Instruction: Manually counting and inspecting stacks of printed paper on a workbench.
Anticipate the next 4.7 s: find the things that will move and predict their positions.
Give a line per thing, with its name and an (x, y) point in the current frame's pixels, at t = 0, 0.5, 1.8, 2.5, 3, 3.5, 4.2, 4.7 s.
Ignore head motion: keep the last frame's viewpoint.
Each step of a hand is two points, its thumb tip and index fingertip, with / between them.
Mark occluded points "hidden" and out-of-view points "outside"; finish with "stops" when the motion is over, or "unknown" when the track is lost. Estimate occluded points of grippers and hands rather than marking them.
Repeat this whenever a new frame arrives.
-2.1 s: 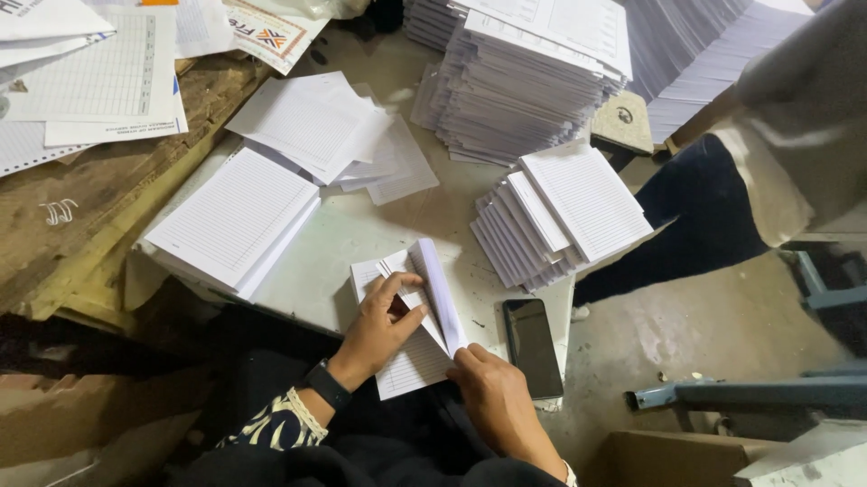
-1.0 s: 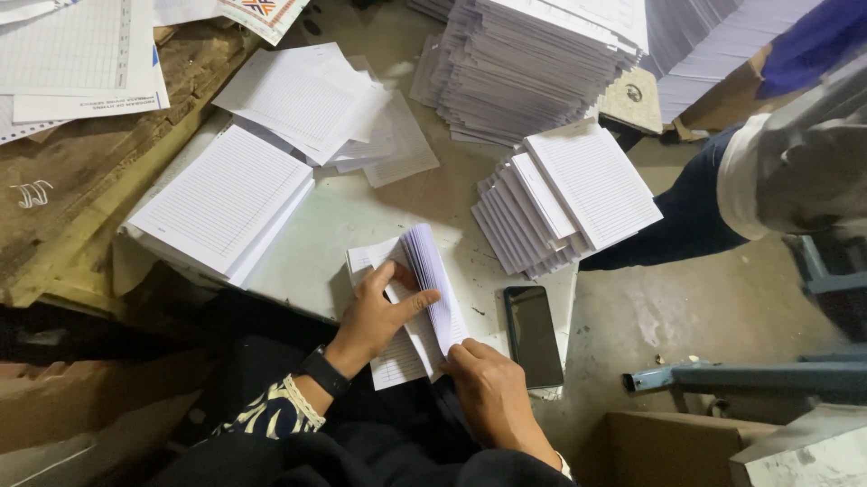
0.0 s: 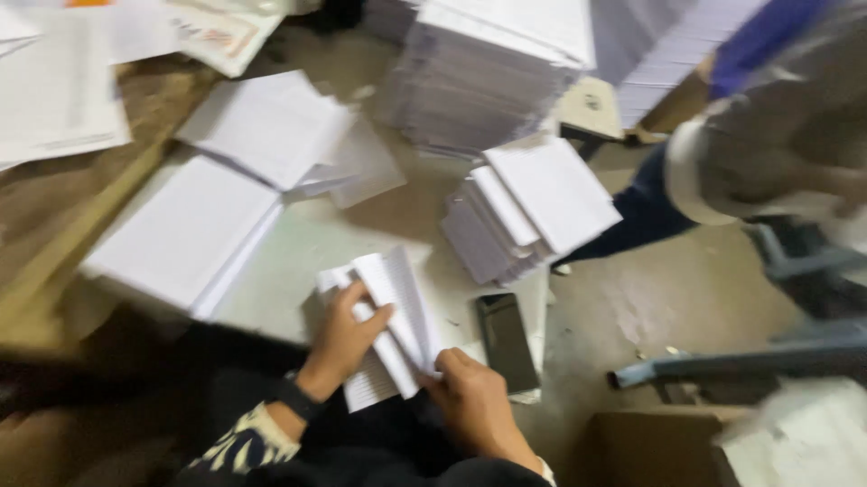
left hand: (389, 308)/(379, 306) (382, 306)/(377, 310) (380, 306)/(371, 310) (382, 309)/(372, 316) (382, 307)/(376, 306) (383, 307)/(373, 293) stops
right hand: (422, 380)/(442, 378) (446, 464)/(456, 440) outside (442, 374)/(446, 379) (445, 371)/(454, 382) (446, 369)/(448, 375) (444, 368)/(453, 371) (436, 355)/(453, 375)

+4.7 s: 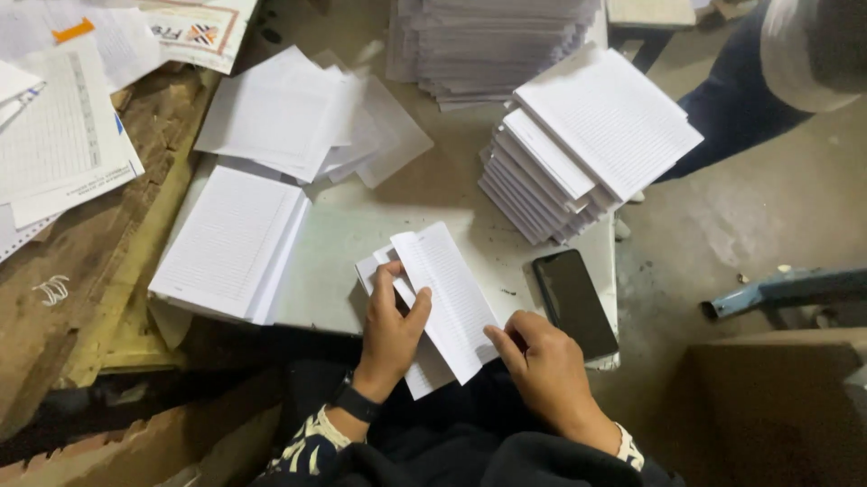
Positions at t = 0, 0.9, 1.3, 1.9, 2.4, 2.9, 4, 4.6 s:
left hand: (425, 290)/(410, 269) (424, 290)/(409, 271) (421, 291)/(403, 265) (422, 295)/(381, 240) (416, 296)/(426, 271) stops
right hand: (491, 331)/(513, 349) (477, 348)/(504, 358) (477, 350)/(503, 360) (478, 356)/(504, 365) (477, 355)/(510, 361) (480, 354)/(505, 361) stops

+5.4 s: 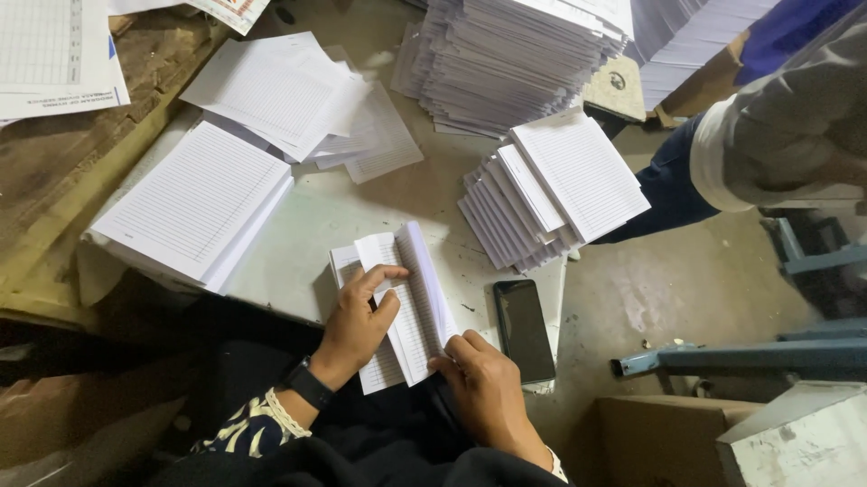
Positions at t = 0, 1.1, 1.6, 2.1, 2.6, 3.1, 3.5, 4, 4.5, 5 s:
left hand: (391, 292)/(407, 274) (391, 291)/(408, 273) (410, 284)/(399, 292) (408, 282)/(395, 291) (411, 280)/(396, 286) (405, 279)/(393, 286) (366, 295)/(365, 267) (402, 281)/(393, 287) stops
right hand: (436, 361)/(458, 369) (438, 359)/(460, 371) (434, 359)/(461, 367) (449, 359)/(481, 360) (641, 161)/(593, 74) unknown

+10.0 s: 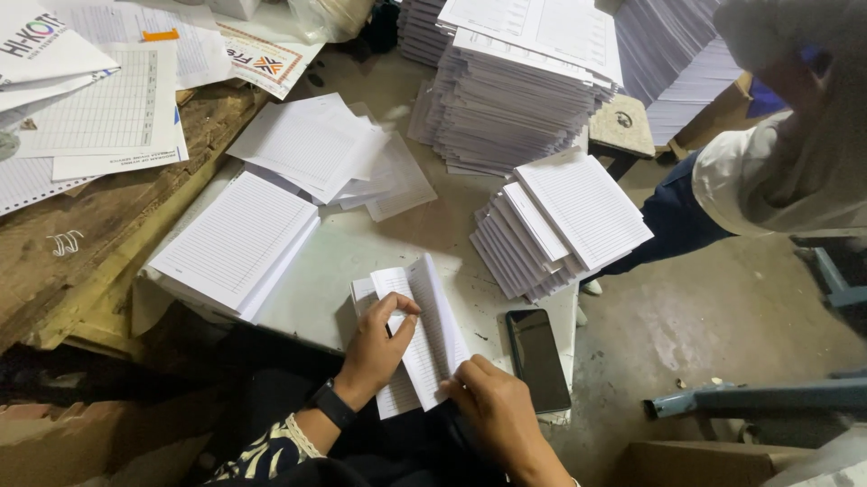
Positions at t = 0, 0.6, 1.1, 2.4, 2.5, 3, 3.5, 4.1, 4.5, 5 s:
left hand: (412, 317)/(416, 315) (409, 317)/(417, 314) (438, 320)/(410, 324) (432, 321)/(404, 326) (431, 320)/(403, 326) (424, 315)/(402, 323) stops

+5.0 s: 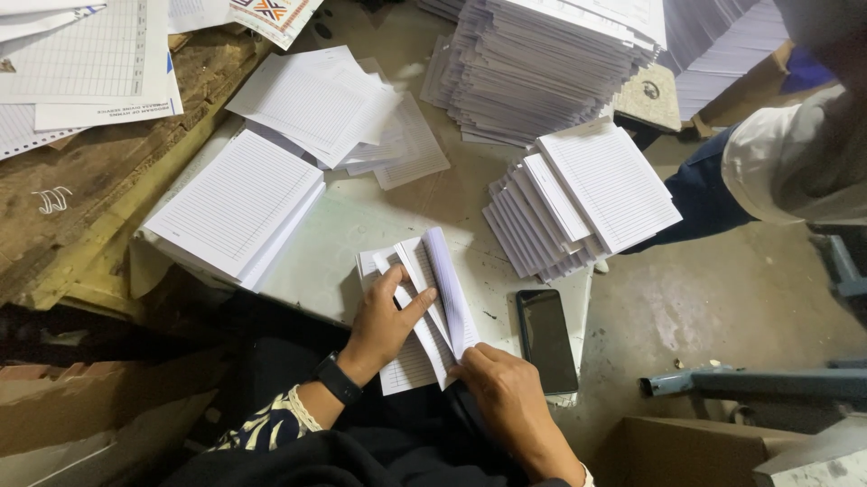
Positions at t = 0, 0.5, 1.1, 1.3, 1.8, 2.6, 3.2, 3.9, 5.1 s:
left hand: (432, 290)/(410, 299) (433, 290)/(410, 298) (433, 289)/(411, 297) (433, 290)/(409, 297) (433, 290)/(410, 297) (431, 285)/(425, 281) (439, 291)/(423, 281) (417, 292)/(423, 265) (436, 290)/(416, 286)

